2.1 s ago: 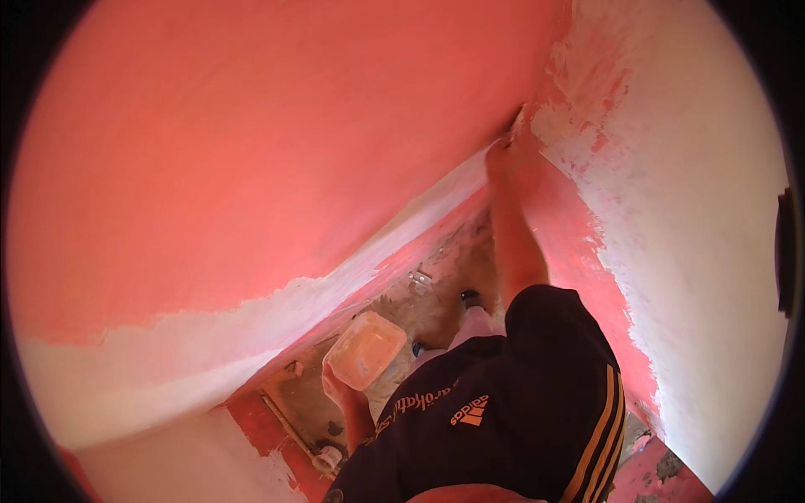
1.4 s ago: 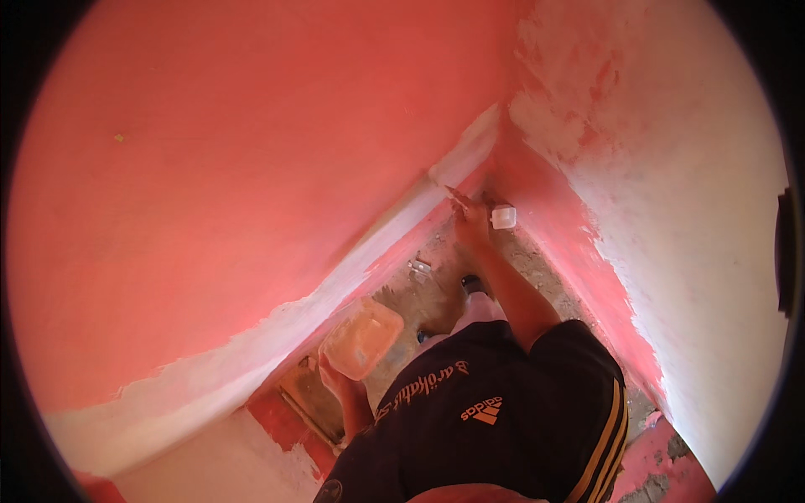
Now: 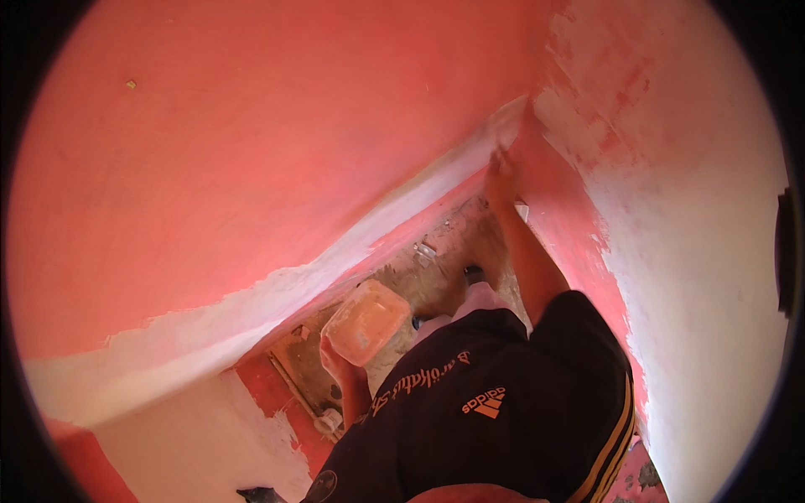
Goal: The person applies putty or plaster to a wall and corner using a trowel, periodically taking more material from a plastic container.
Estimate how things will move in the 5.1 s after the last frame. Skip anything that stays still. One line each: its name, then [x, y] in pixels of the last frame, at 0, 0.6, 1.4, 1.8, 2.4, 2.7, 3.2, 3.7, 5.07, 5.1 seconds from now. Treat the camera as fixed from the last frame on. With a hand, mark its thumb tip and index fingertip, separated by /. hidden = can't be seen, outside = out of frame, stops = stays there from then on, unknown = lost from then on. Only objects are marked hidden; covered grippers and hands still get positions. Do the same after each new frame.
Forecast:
rectangular plastic putty container: [365, 323] [362, 325] [323, 351] [314, 350] [338, 335] [335, 335] [323, 346] [335, 342] [313, 359] [316, 358]
wide putty knife: [501, 136] [455, 197] [459, 151] [499, 147] [380, 226] [502, 128] [520, 140] [373, 240] [512, 156] [548, 122]
left hand: [323, 337]/[333, 325] [321, 339]/[329, 326] [287, 356]/[300, 347] [282, 355]/[293, 346] [302, 337]/[314, 328] [294, 336]/[308, 326] [293, 346]/[303, 338] [298, 345]/[309, 335] [294, 361]/[296, 352] [295, 360]/[297, 352]
right hand: [500, 151]/[502, 143] [457, 192]/[458, 175] [457, 178]/[460, 171] [495, 165]/[495, 162] [399, 235]/[396, 225] [495, 151]/[489, 155] [506, 156]/[505, 157] [398, 251]/[394, 240] [517, 159]/[514, 159] [526, 148]/[522, 148]

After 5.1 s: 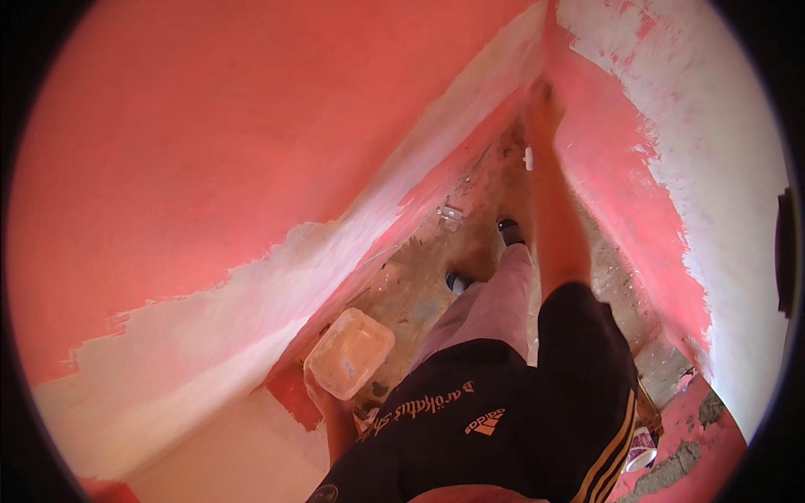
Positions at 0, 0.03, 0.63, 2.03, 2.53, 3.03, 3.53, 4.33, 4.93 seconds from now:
rectangular plastic putty container: [350, 353] [353, 352] [363, 334] [382, 336] [358, 353] [355, 336] [336, 344] [326, 338] [329, 345]
wide putty knife: [538, 68] [567, 27] [530, 70] [513, 49] [539, 36] [376, 206] [361, 206] [496, 87] [436, 165]
left hand: [327, 360]/[326, 349] [327, 359]/[327, 348] [333, 343]/[334, 329] [333, 360]/[345, 338] [327, 359]/[331, 348] [313, 350]/[320, 334] [296, 357]/[304, 342] stops
right hand: [545, 70]/[540, 73] [552, 55]/[546, 59] [518, 89]/[515, 84] [504, 74]/[501, 71] [538, 59]/[535, 58] [409, 213]/[402, 199] [387, 218]/[381, 199] [482, 118]/[475, 114] [460, 166]/[452, 162]

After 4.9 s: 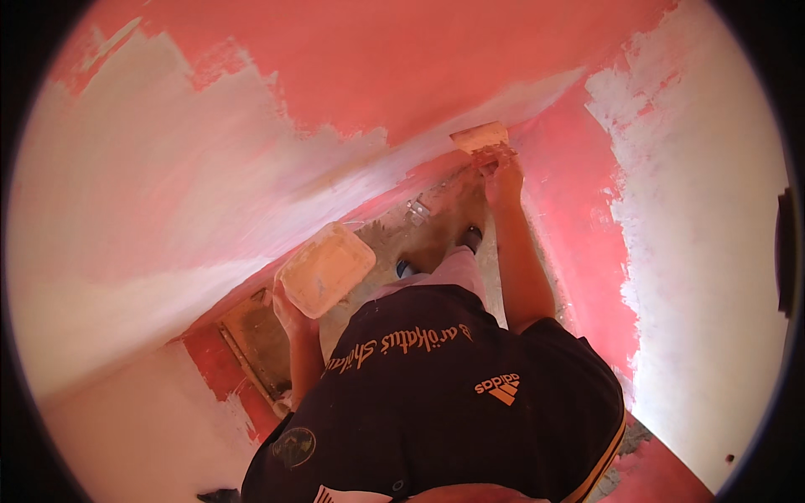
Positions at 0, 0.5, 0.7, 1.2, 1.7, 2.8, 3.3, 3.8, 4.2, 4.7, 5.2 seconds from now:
rectangular plastic putty container: [326, 269] [326, 265] [336, 265] [361, 257] [403, 223] [436, 216] [399, 238] [402, 238] [423, 231] [412, 231] [355, 254]
wide putty knife: [482, 142] [446, 148] [542, 124] [477, 130] [569, 88] [573, 86] [575, 97] [545, 125] [511, 118] [553, 93] [509, 106]
left hand: [279, 276]/[291, 261] [280, 283]/[291, 265] [290, 275]/[304, 260] [325, 262]/[328, 255] [367, 224]/[367, 216] [396, 215]/[397, 209] [350, 243]/[359, 232] [370, 231]/[368, 224] [391, 225]/[392, 219] [370, 232]/[375, 223] [305, 259]/[320, 246]
right hand: [500, 149]/[495, 145] [468, 145]/[460, 153] [550, 130]/[544, 131] [487, 141]/[491, 134] [558, 101]/[554, 107] [560, 101]/[558, 99] [569, 106]/[564, 105] [545, 130]/[543, 126] [501, 134]/[498, 125] [543, 112]/[542, 105] [493, 130]/[493, 122]

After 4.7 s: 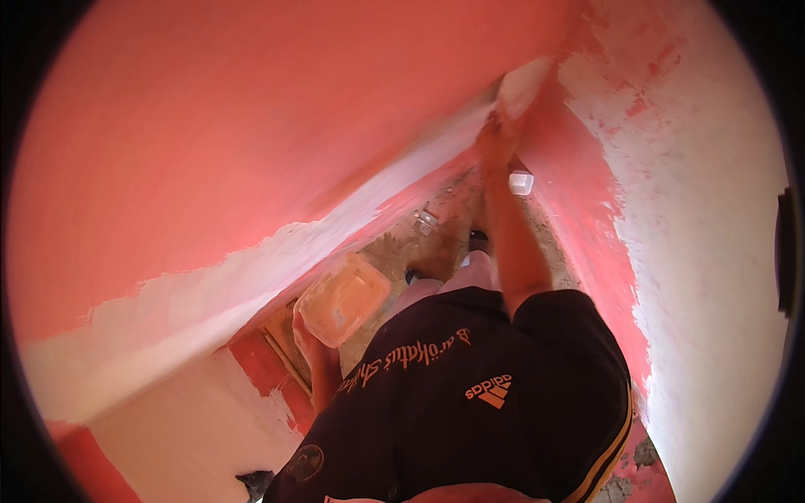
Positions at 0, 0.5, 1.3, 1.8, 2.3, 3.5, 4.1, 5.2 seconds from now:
rectangular plastic putty container: [343, 299] [308, 318] [295, 315] [305, 309] [338, 292] [363, 260] [337, 294] [351, 296]
wide putty knife: [498, 97] [434, 139] [385, 219] [415, 157] [532, 72] [533, 102] [447, 134] [540, 85]
left hand: [302, 312]/[311, 298] [270, 328]/[282, 314] [263, 324]/[273, 314] [270, 321]/[281, 307] [296, 302]/[307, 289] [303, 301]/[315, 284] [298, 304]/[308, 292] [302, 309]/[315, 293]
right hand: [487, 127]/[488, 116] [420, 173]/[422, 160] [391, 225]/[390, 215] [416, 178]/[420, 173] [537, 98]/[528, 99] [476, 118]/[477, 115] [452, 153]/[448, 154] [534, 88]/[540, 78]

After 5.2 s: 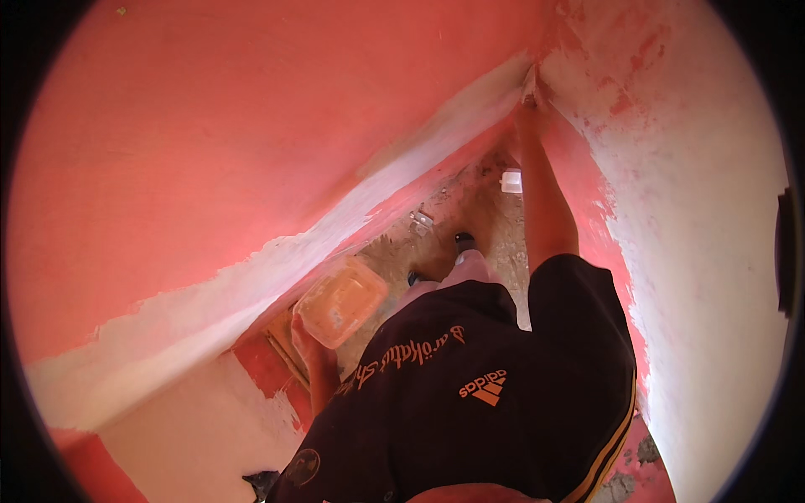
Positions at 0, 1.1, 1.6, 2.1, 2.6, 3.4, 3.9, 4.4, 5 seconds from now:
rectangular plastic putty container: [341, 302] [334, 307] [308, 315] [303, 324] [298, 327] [288, 330] [291, 330] [292, 332] [327, 299]
wide putty knife: [530, 86] [487, 134] [458, 155] [422, 147] [423, 139] [401, 200] [356, 226] [427, 128] [496, 90]
left hand: [294, 315]/[307, 299] [287, 321]/[299, 301] [266, 324]/[278, 307] [275, 327]/[280, 316] [264, 334]/[275, 318] [257, 336]/[265, 324] [267, 338]/[271, 324] [268, 337]/[274, 323] [288, 310]/[295, 296]
right hand: [523, 89]/[530, 78] [489, 137]/[489, 125] [467, 160]/[465, 154] [430, 168]/[433, 162] [418, 167]/[418, 158] [402, 201]/[397, 195] [370, 234]/[363, 222] [400, 168]/[406, 168] [477, 117]/[481, 106]

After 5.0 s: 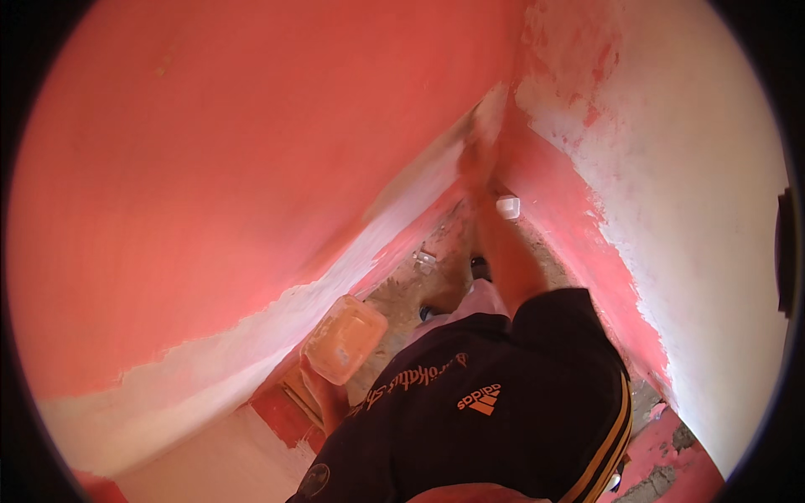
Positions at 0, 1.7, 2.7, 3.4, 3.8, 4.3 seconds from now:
rectangular plastic putty container: [345, 340] [311, 376] [308, 366] [299, 360] [289, 364] [289, 372]
wide putty knife: [475, 123] [390, 211] [339, 284] [275, 367] [285, 386] [286, 392]
left hand: [308, 353]/[314, 340] [277, 383]/[287, 371] [279, 379]/[284, 364] [272, 364]/[274, 356] [262, 371]/[263, 361] [260, 377]/[261, 366]
right hand: [462, 152]/[465, 141] [388, 235]/[392, 222] [358, 287]/[353, 276] [293, 372]/[277, 369] [303, 393]/[286, 390] [302, 398]/[288, 395]

